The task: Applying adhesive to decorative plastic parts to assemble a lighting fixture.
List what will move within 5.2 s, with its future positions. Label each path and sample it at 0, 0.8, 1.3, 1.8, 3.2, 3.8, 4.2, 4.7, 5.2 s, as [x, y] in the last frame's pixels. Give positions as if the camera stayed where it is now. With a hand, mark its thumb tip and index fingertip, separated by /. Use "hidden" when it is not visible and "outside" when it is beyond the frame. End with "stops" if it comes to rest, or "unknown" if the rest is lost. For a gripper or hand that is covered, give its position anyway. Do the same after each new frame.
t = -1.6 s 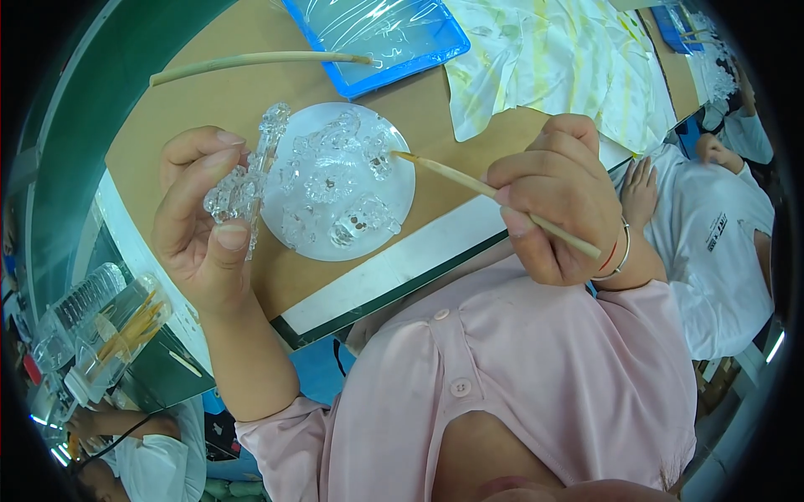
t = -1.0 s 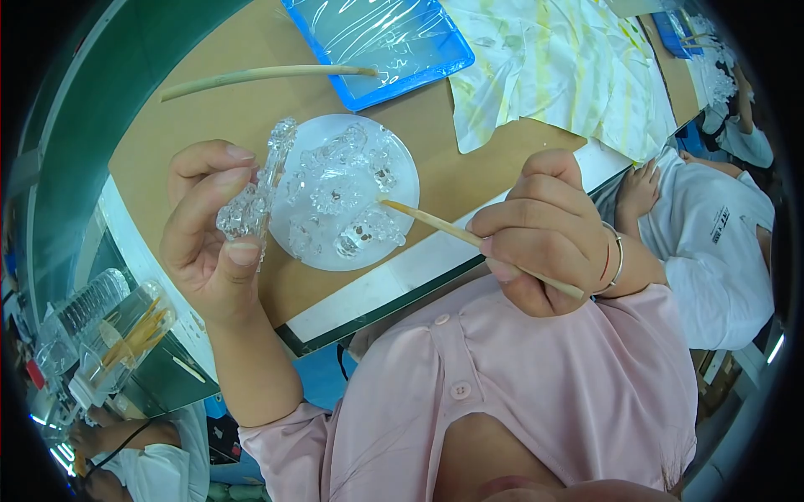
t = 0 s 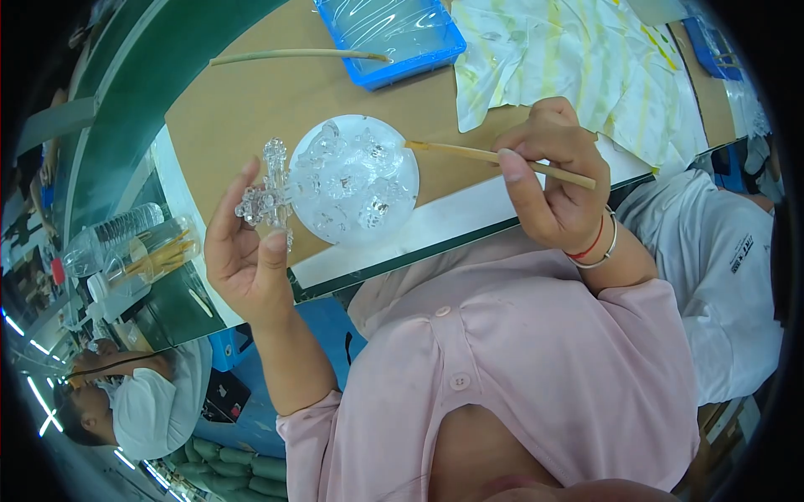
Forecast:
wooden-handled glue brush: [500, 158] [487, 160] [460, 179] [469, 171] [495, 150] [494, 175] [491, 206] [489, 199] [503, 207]
left hand: [272, 231]/[235, 181] [312, 256]/[273, 230] [303, 261]/[246, 237] [273, 228]/[235, 177] [269, 259]/[229, 215] [249, 240]/[235, 173] [279, 240]/[262, 180] [284, 241]/[262, 176] [293, 234]/[269, 184]
right hand: [509, 154]/[522, 150] [497, 153]/[500, 158] [461, 168]/[466, 173] [466, 158]/[476, 167] [491, 131]/[504, 137] [481, 169]/[497, 174] [481, 197]/[493, 203] [480, 187]/[492, 194] [501, 185]/[508, 191]

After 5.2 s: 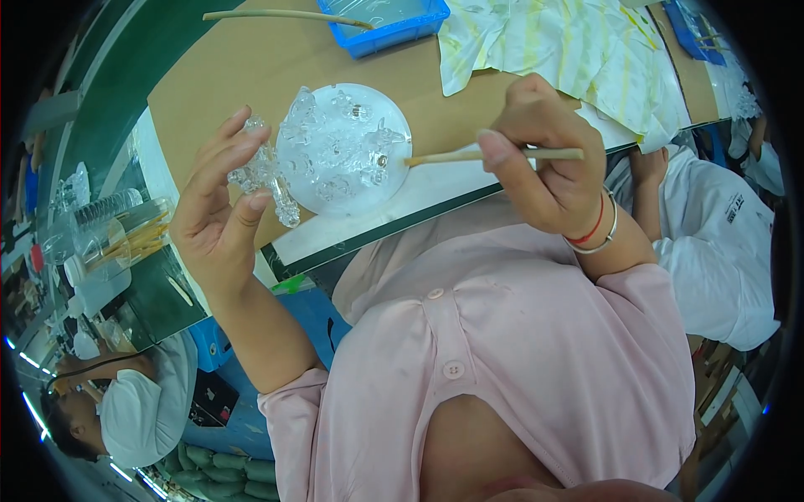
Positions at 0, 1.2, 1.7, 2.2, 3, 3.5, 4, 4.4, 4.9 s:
clear plastic ornament on round white base: [329, 152] [334, 135] [334, 135] [349, 132] [343, 141] stops
wooden-handled glue brush: [494, 154] [491, 126] [489, 137] [541, 94] [489, 110] [493, 116] [485, 134] [486, 134] [467, 142]
left hand: [274, 192]/[251, 141] [241, 211]/[207, 174] [286, 193]/[230, 130] [326, 189]/[295, 157] [310, 217]/[242, 176] [518, 368]/[564, 355] [397, 410]/[412, 412] unknown
right hand: [490, 133]/[498, 138] [495, 119]/[502, 124] [494, 129]/[498, 133] [562, 102]/[575, 95] [497, 118]/[502, 113] [503, 112]/[512, 112] [495, 132]/[499, 134] [494, 131]/[502, 137] [473, 145]/[481, 144]

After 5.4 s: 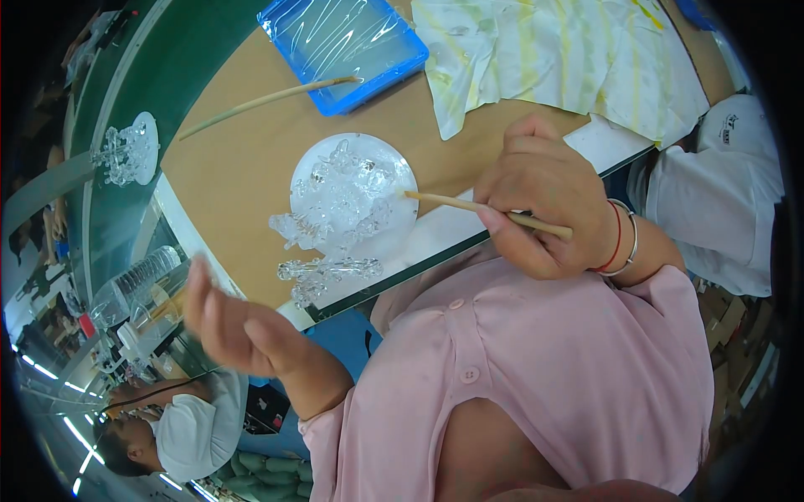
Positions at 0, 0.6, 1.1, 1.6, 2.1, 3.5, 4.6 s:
clear plastic ornament on round white base: [347, 208] [347, 206] [347, 175] [341, 163] [341, 163] [341, 151] [340, 163]
wooden-handled glue brush: [487, 210] [496, 207] [462, 40] [420, 40] [422, 30] [457, 110] [462, 124]
left hand: [259, 335]/[195, 312] [313, 253]/[299, 207] [335, 212]/[319, 195] [295, 190]/[281, 173] [283, 159]/[284, 146] [299, 209]/[284, 166] [298, 228]/[283, 182]
right hand: [493, 201]/[498, 207] [508, 212]/[512, 209] [479, 39]/[487, 28] [424, 49]/[429, 34] [429, 36]/[432, 21] [474, 111]/[475, 97] [477, 121]/[480, 108]

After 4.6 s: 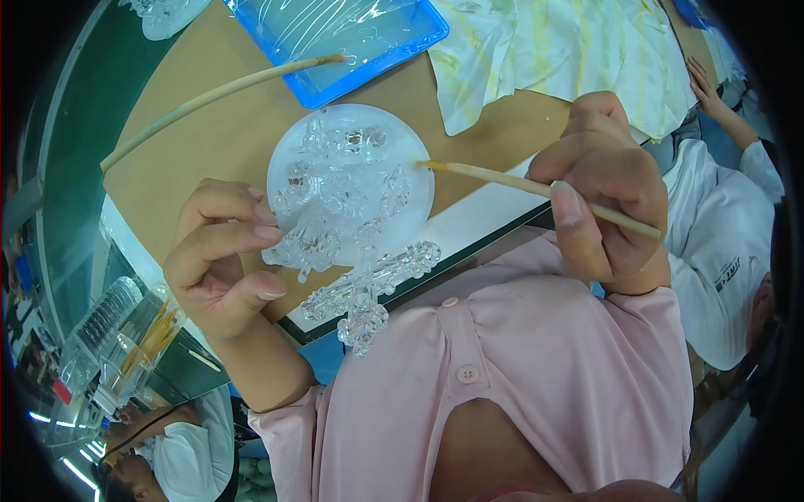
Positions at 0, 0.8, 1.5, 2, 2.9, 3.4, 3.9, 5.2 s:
clear plastic ornament on round white base: [349, 207] [372, 241] [376, 255] [378, 264] [376, 268] [374, 267] [376, 267] [380, 273]
wooden-handled glue brush: [540, 188] [610, 236] [558, 283] [560, 300] [528, 329] [561, 310] [539, 330] [488, 366]
left hand: [295, 302]/[265, 229] [254, 304]/[241, 223] [270, 318]/[256, 219] [289, 318]/[273, 233] [311, 300]/[299, 263] [317, 299]/[303, 271] [320, 298]/[304, 273] [329, 307]/[319, 279]
right hand: [557, 186]/[573, 178] [677, 280]/[675, 263] [580, 299]/[594, 292] [581, 315]/[597, 312] [545, 333]/[551, 341] [575, 317]/[585, 318] [555, 337]/[562, 346] [506, 365]/[506, 377]

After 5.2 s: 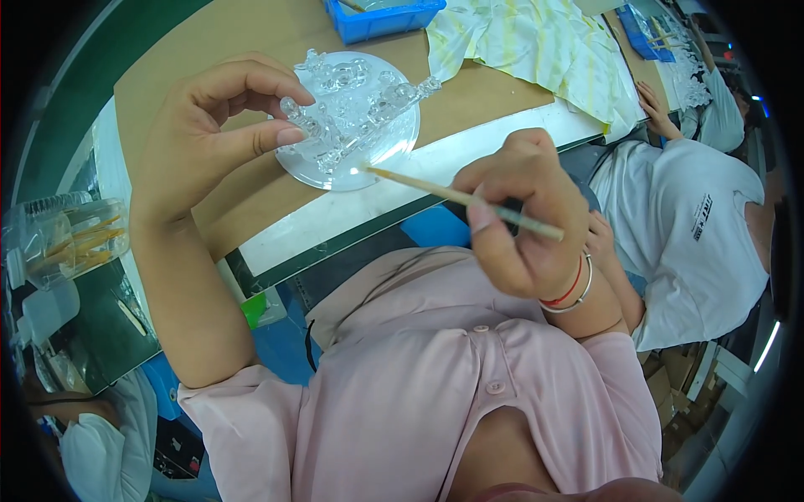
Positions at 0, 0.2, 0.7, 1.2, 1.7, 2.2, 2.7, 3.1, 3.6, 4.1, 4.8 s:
clear plastic ornament on round white base: [348, 120] [348, 119] [342, 129] [329, 137] [326, 138] [326, 136] [325, 134] [325, 125] stops
wooden-handled glue brush: [462, 198] [504, 142] [540, 111] [491, 93] [499, 126] [500, 130] [487, 127] [477, 146] [468, 152] [491, 121] [472, 191]
left hand: [297, 138]/[298, 103] [297, 137]/[301, 106] [302, 181]/[293, 158] [299, 212]/[280, 181] [303, 215]/[282, 185] unknown
right hand: [482, 203]/[486, 197] [526, 145]/[529, 138] [586, 108]/[579, 111] [503, 91]/[507, 89] [507, 117]/[507, 113] [511, 124]/[510, 119] [497, 130]/[496, 124] [478, 146]/[478, 143] [472, 142]/[475, 142] [498, 111]/[499, 115] [480, 174]/[482, 177]

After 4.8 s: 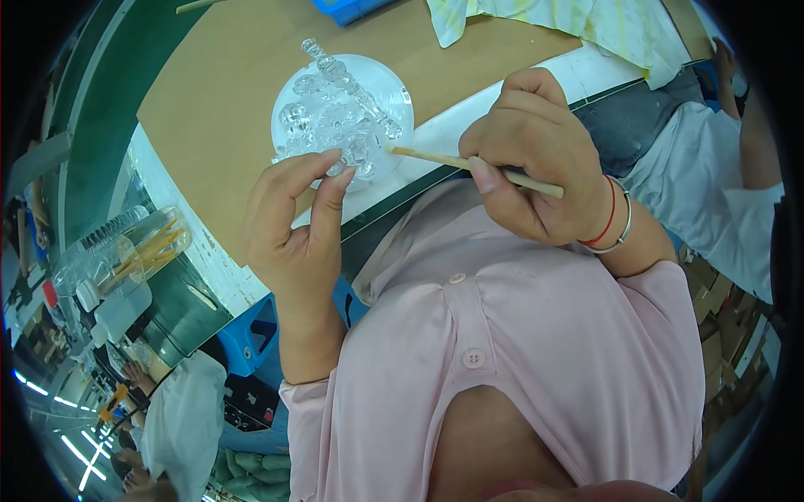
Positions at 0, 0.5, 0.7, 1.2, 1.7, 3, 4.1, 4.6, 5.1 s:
clear plastic ornament on round white base: [340, 117] [331, 120] [303, 137] [297, 114] [293, 122] [291, 124] [143, 20] outside outside
wooden-handled glue brush: [476, 166] [504, 139] [509, 94] [435, 79] [438, 92] [452, 119] [509, 46] [475, 12] [491, 10]
left hand: [344, 169]/[329, 157] [337, 169]/[326, 158] [313, 162]/[298, 155] [331, 148]/[316, 134] [328, 150]/[315, 134] [328, 147]/[319, 133] [119, 58]/[113, 54] outside [197, 49]/[202, 50]
right hand: [484, 147]/[483, 152] [513, 140]/[514, 138] [548, 107]/[552, 92] [458, 80]/[454, 74] [466, 91]/[462, 84] [474, 121]/[471, 120] [513, 88]/[507, 75] [495, 79]/[489, 50] [493, 86]/[499, 47]

